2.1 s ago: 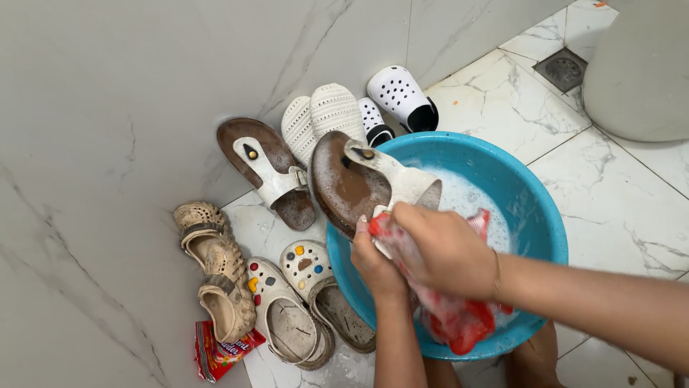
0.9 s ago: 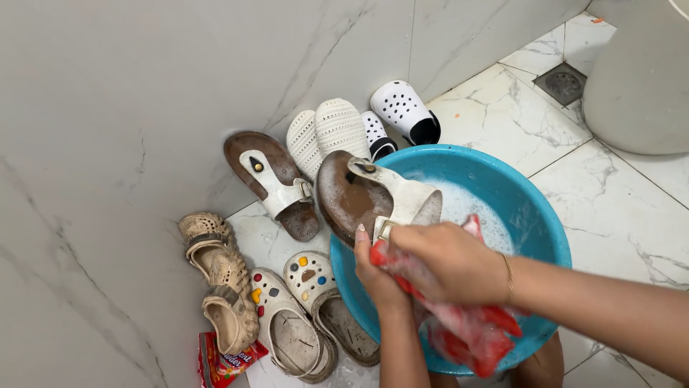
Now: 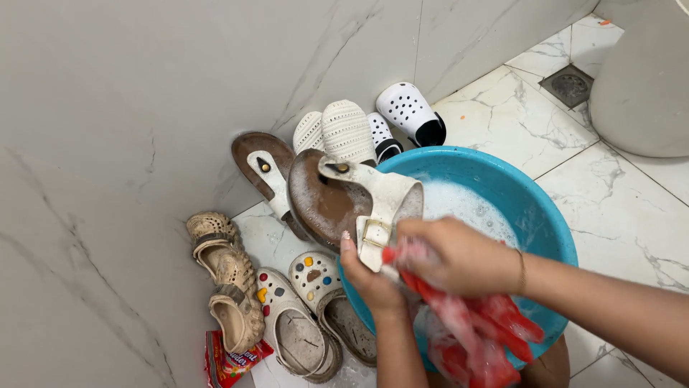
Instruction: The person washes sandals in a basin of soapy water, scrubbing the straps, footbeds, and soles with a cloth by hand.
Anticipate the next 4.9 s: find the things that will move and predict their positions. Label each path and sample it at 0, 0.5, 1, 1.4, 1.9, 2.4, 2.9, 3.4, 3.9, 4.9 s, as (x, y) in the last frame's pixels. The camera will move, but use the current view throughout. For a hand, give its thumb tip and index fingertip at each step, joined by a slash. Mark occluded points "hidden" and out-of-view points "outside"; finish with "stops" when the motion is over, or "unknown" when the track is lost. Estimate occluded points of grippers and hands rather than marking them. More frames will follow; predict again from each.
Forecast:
brown thong sandal with white strap: (371, 216) (360, 217) (363, 215) (366, 220) (363, 232) (362, 228) (364, 221) (366, 207) (358, 233) (364, 226)
red soapy cloth: (468, 323) (474, 322) (462, 314) (465, 330) (534, 327) (517, 250) (484, 284) (465, 310) (471, 247) (486, 271)
left hand: (342, 247)/(370, 224) (347, 258)/(373, 232) (351, 253)/(381, 236) (347, 252)/(378, 234) (329, 249)/(358, 218) (320, 238)/(355, 215) (335, 230)/(365, 213) (373, 234)/(391, 222) (331, 245)/(352, 223) (372, 250)/(357, 219)
right hand: (407, 262)/(408, 254) (406, 258)/(411, 268) (400, 242)/(400, 251) (399, 256)/(396, 258) (431, 281)/(421, 287) (464, 276)/(450, 266) (424, 272)/(408, 267) (402, 239)/(396, 225) (407, 289)/(397, 267) (441, 216)/(427, 207)

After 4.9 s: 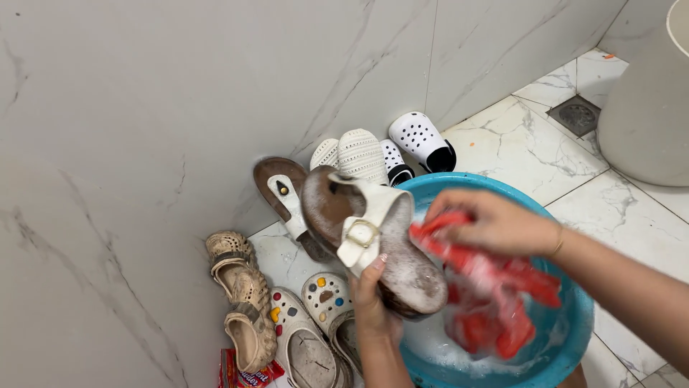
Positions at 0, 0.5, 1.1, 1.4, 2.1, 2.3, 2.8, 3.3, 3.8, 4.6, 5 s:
brown thong sandal with white strap: (374, 239) (400, 228) (389, 233) (383, 234) (379, 250) (393, 248) (413, 248) (438, 260) (441, 261) (434, 258) (438, 266)
red soapy cloth: (490, 282) (467, 331) (465, 337) (469, 339) (525, 287) (507, 319) (484, 276) (502, 277) (507, 256) (495, 249) (509, 292)
left hand: (381, 262)/(367, 233) (408, 253)/(405, 234) (384, 257)/(395, 241) (378, 255)/(393, 238) (325, 282)/(388, 238) (387, 272)/(380, 238) (397, 256)/(394, 249) (432, 266)/(419, 246) (429, 267)/(416, 246) (424, 273)/(410, 250) (430, 273)/(411, 247)
right hand: (446, 230)/(432, 222) (423, 260)/(411, 238) (423, 278)/(416, 258) (427, 273)/(417, 256) (482, 248)/(469, 239) (488, 273)/(482, 259) (439, 221)/(436, 211) (458, 221)/(457, 218) (468, 188)/(468, 181) (473, 192)/(467, 179) (454, 236)/(454, 231)

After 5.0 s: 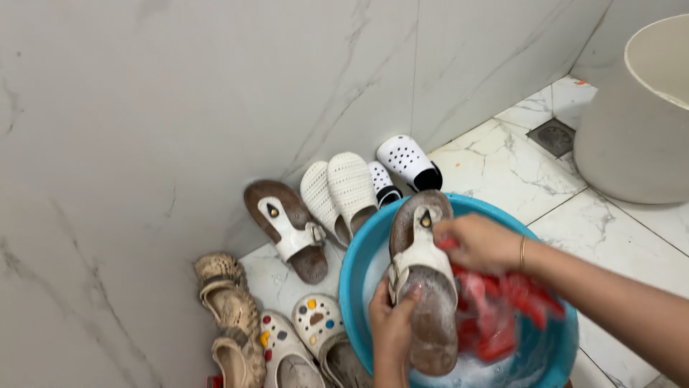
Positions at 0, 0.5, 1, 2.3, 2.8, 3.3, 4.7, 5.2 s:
brown thong sandal with white strap: (426, 280) (389, 270) (389, 265) (424, 299) (423, 299) (427, 299) (414, 283) (401, 291)
red soapy cloth: (495, 304) (499, 313) (471, 325) (413, 227) (461, 228) (419, 215) (461, 292) (462, 321)
left hand: (418, 287)/(400, 261) (398, 291)/(386, 268) (374, 267)/(358, 250) (407, 304)/(387, 279) (405, 311)/(389, 284) (408, 305)/(386, 281) (400, 301)/(378, 283) (392, 297)/(380, 288)
right hand: (441, 250)/(441, 245) (487, 268)/(479, 244) (469, 280)/(455, 263) (425, 230)/(417, 219) (415, 276)/(408, 267) (430, 223)/(432, 209) (422, 221)/(429, 208) (416, 262)/(412, 246)

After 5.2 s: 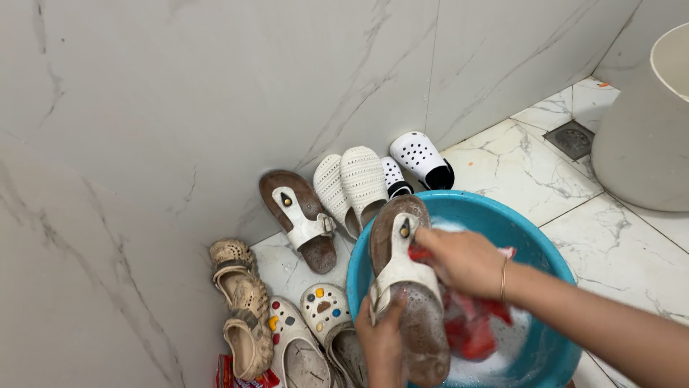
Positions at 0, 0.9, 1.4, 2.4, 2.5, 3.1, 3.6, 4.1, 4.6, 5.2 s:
brown thong sandal with white strap: (409, 286) (415, 284) (393, 270) (423, 267) (426, 273) (399, 264) (402, 246) (399, 263) (406, 256) (396, 271)
red soapy cloth: (469, 318) (474, 306) (496, 270) (493, 328) (496, 331) (474, 340) (465, 336) (450, 314) (452, 351) (458, 330)
left hand: (400, 291)/(388, 282) (406, 293)/(395, 280) (383, 287)/(359, 273) (374, 275)/(415, 253) (378, 272)/(414, 249) (359, 269)/(391, 237) (371, 276)/(402, 256) (376, 279)/(409, 258) (380, 290)/(408, 262) (381, 287)/(410, 260)
right hand: (426, 257)/(423, 242) (430, 232)/(432, 219) (460, 219)/(455, 212) (460, 313)/(442, 297) (464, 327)/(443, 311) (480, 306)/(471, 284) (410, 277)/(407, 263) (414, 269)/(409, 259) (411, 300)/(399, 282) (407, 253)/(409, 239)

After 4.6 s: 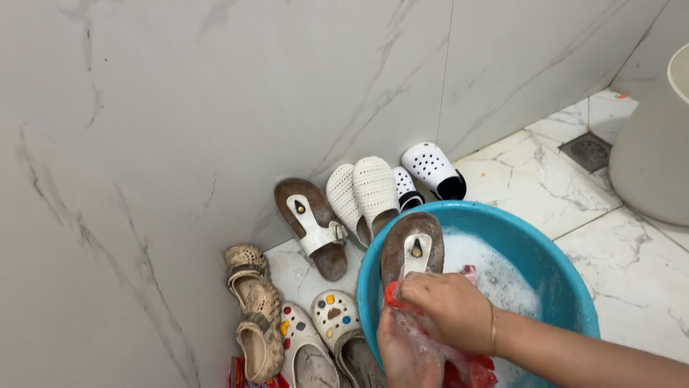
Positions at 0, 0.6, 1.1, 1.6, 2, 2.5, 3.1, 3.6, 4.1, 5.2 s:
brown thong sandal with white strap: (412, 262) (403, 277) (417, 251) (394, 266) (394, 279) (395, 315) (418, 251) (405, 273) (393, 265) (403, 277)
red soapy cloth: (458, 358) (464, 337) (452, 351) (447, 345) (451, 309) (486, 347) (452, 350) (465, 339) (450, 345) (481, 350)
left hand: (387, 295)/(415, 268) (387, 292)/(417, 265) (378, 290)/(397, 256) (362, 292)/(377, 257) (415, 292)/(402, 260) (460, 309)/(444, 280) (349, 294)/(397, 253) (350, 301)/(417, 259) (339, 297)/(386, 251) (374, 292)/(396, 253)
right hand: (417, 306)/(405, 287) (414, 259)/(416, 245) (408, 308)/(406, 296) (431, 280)/(434, 273) (446, 232)/(444, 237) (412, 313)/(409, 304) (405, 306)/(409, 294) (411, 255)/(418, 245) (418, 305)/(425, 292) (422, 326)/(413, 320)

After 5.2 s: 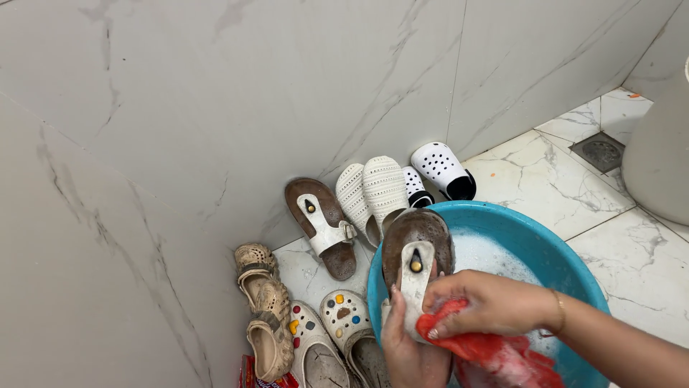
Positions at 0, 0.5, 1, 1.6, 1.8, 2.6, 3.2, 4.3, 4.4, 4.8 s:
brown thong sandal with white strap: (416, 278) (424, 295) (416, 264) (421, 277) (413, 279) (411, 280) (405, 270) stops
red soapy cloth: (495, 354) (479, 336) (443, 337) (484, 321) (473, 340) (467, 334) (481, 360) (507, 338) (507, 345) (484, 301)
left hand: (387, 293)/(409, 254) (404, 287)/(437, 260) (383, 289)/(420, 257) (390, 288)/(426, 251) (393, 285)/(434, 252) (404, 292)/(441, 259) (373, 289)/(400, 254) (362, 281)/(393, 246) (361, 279)/(395, 246) (385, 275)/(406, 249)
right hand: (435, 328)/(425, 322) (427, 281)/(422, 264) (426, 300)/(419, 283) (447, 238)/(455, 235) (444, 268)/(448, 255) (430, 263)/(430, 248) (424, 318)/(430, 307) (500, 295)/(491, 275) (500, 311)/(488, 288) (459, 231)/(456, 220)

